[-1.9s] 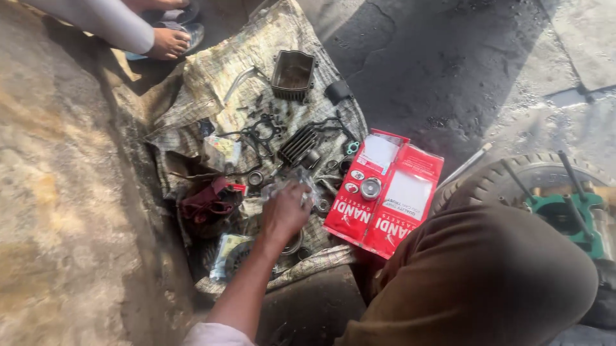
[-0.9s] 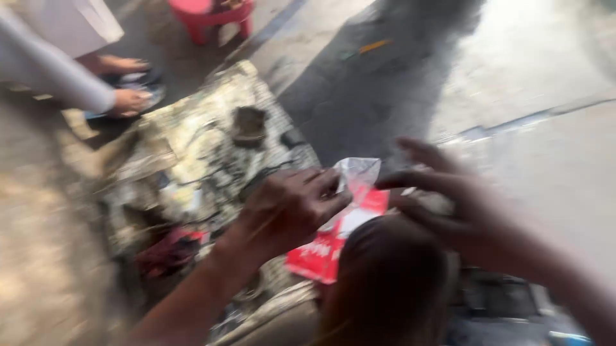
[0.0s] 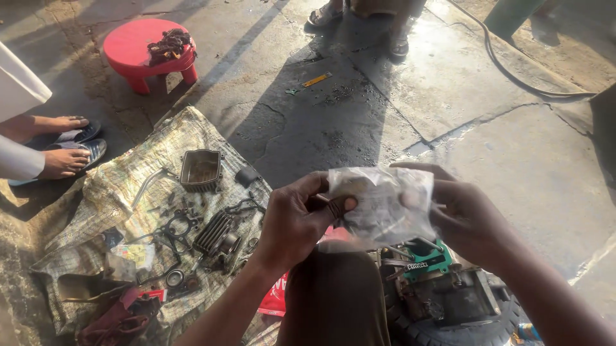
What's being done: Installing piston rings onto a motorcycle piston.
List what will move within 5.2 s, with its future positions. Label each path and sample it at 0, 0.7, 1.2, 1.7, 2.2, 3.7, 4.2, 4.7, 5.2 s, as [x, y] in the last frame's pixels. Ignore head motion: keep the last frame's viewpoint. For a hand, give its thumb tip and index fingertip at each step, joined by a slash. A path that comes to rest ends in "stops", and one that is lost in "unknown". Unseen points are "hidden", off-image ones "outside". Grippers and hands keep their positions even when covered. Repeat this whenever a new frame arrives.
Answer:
clear plastic bag: [382, 204] [417, 205] [316, 190] hidden hidden hidden hidden hidden hidden
printed foil ring packet: [380, 210] [413, 207] [447, 213] [431, 215] [470, 253] hidden hidden [556, 339] [510, 309]
yellow-wrapped piston pin: hidden [417, 184] [460, 204] [457, 260] hidden hidden hidden hidden outside
left hand: [350, 203]/[349, 184] [372, 185]/[365, 176] [269, 176]/[271, 174] [349, 198]/[341, 168] [457, 240]/[465, 223] unknown
right hand: [407, 211]/[394, 197] [418, 197]/[407, 173] [470, 215]/[447, 179] [455, 216]/[444, 232] [493, 267]/[483, 259] unknown

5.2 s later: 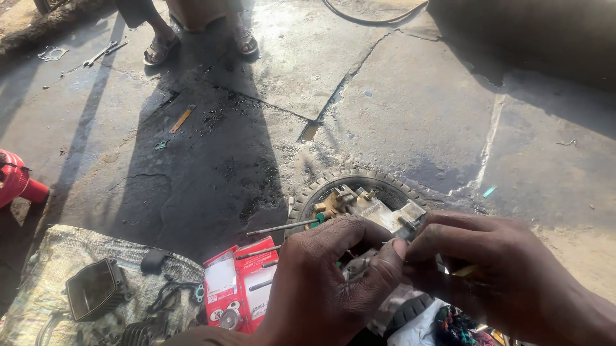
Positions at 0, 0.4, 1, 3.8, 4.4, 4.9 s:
printed foil ring packet: [371, 269] [365, 259] [386, 234] hidden hidden outside
yellow-wrapped piston pin: [466, 272] [476, 256] [490, 234] hidden hidden outside
silver piston: [230, 319] [230, 319] [230, 319] hidden hidden [383, 281]
bunch of thin piston rings: hidden hidden hidden [545, 267] outside outside
left hand: [398, 250]/[393, 244] [357, 209]/[351, 232] [335, 223]/[351, 201] [272, 287]/[260, 277] unknown
right hand: [418, 282]/[404, 269] [407, 293]/[399, 283] [432, 228]/[434, 224] [599, 271]/[595, 270] outside outside

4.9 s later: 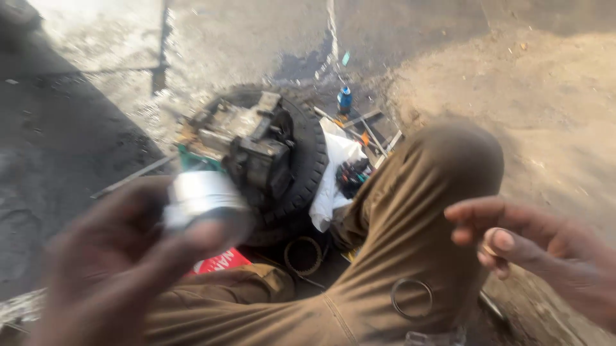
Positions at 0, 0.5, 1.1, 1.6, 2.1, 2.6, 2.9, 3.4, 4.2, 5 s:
yellow-wrapped piston pin: [489, 251] [451, 311] outside outside hidden hidden hidden hidden hidden hidden
silver piston: [207, 209] [291, 232] [299, 240] [319, 256] [316, 258] [290, 243] [291, 242] [288, 235] [291, 230] [283, 232]
bunch of thin piston rings: [412, 299] [412, 299] [437, 338] [436, 329] [341, 227] [307, 208] [306, 209] [306, 204] [301, 201] [302, 196]
left hand: [207, 236]/[196, 199] [293, 240]/[292, 219] [307, 255]/[299, 228] [326, 268]/[326, 224] [311, 249]/[321, 245] [274, 228]/[293, 223] [268, 224]/[292, 220] [263, 223]/[287, 216] [265, 219]/[287, 211] [270, 224]/[281, 220]
right hand: [480, 237]/[468, 229] outside/[410, 336] [468, 333]/[427, 307] [456, 328]/[439, 309] [351, 217]/[345, 206] [319, 199]/[303, 183] [313, 196]/[302, 186] [325, 186]/[316, 178] [303, 185]/[306, 195] [315, 174]/[314, 183]

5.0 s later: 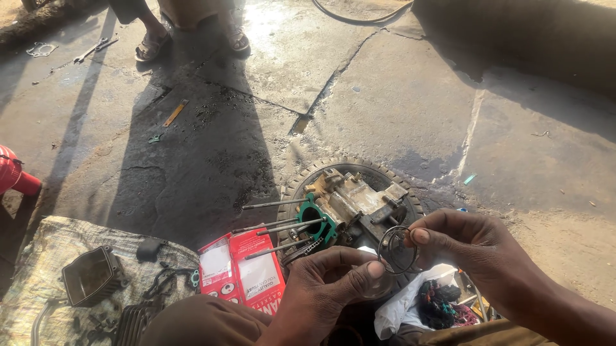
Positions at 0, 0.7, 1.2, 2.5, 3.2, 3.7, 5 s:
silver piston: [375, 279] [370, 269] [373, 273] [387, 276] [382, 268] [381, 257] [383, 271]
bunch of thin piston rings: [398, 249] [416, 218] [420, 254] [435, 257] [420, 278] [418, 276] hidden
wavy oil expander ring: hidden [394, 249] [396, 255] [402, 281] [398, 270] [395, 262] [403, 275]
left hand: [372, 267]/[377, 266] [371, 263]/[373, 258] [363, 255]/[376, 249] [384, 282]/[385, 248] [380, 294]/[381, 237] [368, 251]/[378, 234] [387, 286]/[383, 245]
right hand: [423, 236]/[415, 243] [448, 215]/[434, 217] [426, 239]/[426, 249] [437, 244]/[433, 241] [416, 268]/[419, 271] [414, 262]/[408, 272] [428, 274]/[421, 262]

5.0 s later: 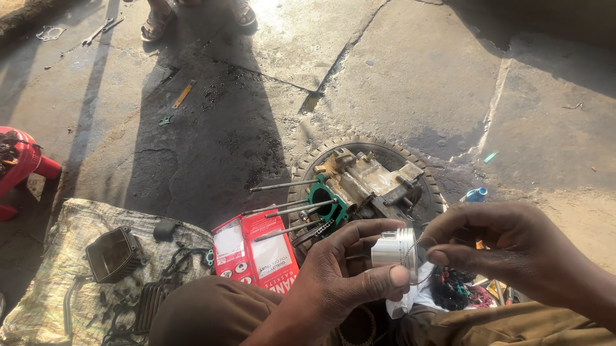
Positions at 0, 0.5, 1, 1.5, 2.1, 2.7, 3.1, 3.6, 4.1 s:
wavy oil expander ring: [418, 259] [424, 248] [402, 248] [423, 252] [418, 251] [417, 251] [418, 254] [420, 253] [397, 247]
left hand: [400, 273]/[397, 229] [394, 263]/[394, 226] [391, 263]/[394, 226] [407, 280]/[397, 228] [405, 274]/[397, 225] [396, 269]/[395, 226] [396, 269]/[398, 229] [391, 265]/[400, 227] [360, 228]/[394, 222]
right hand: [445, 258]/[437, 246] [464, 244]/[462, 234] [466, 300]/[443, 271] [445, 245]/[442, 232] [440, 253]/[434, 243] [444, 252]/[440, 244] [443, 252]/[439, 248] [441, 251]/[435, 246] [438, 258]/[433, 254]

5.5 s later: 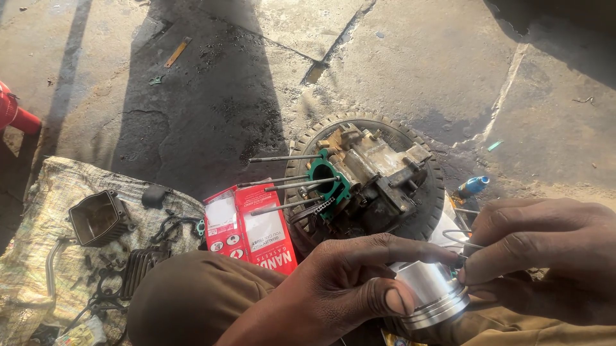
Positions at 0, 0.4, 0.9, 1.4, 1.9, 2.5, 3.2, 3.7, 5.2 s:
silver piston: [430, 293] [431, 293] [429, 292] [432, 295] [431, 292] [430, 288] [420, 256] [424, 262] [433, 268]
bunch of thin piston rings: [462, 240] [462, 243] [462, 240] [463, 245] [465, 243] [464, 237] [448, 207] [446, 205] [455, 209]
left hand: [407, 288]/[446, 258] [406, 288]/[445, 257] [403, 283]/[443, 258] [414, 289]/[448, 267] [411, 292]/[441, 257] [410, 289]/[439, 254] [420, 291]/[399, 224] [425, 294]/[404, 227] [451, 315]/[416, 235]
right hand: [477, 290]/[465, 277] [478, 295]/[462, 278] [473, 295]/[459, 277] [476, 300]/[460, 281] [476, 292]/[462, 274] [476, 289]/[457, 266] [433, 303]/[426, 217] [443, 308]/[427, 226] [456, 316]/[436, 229]

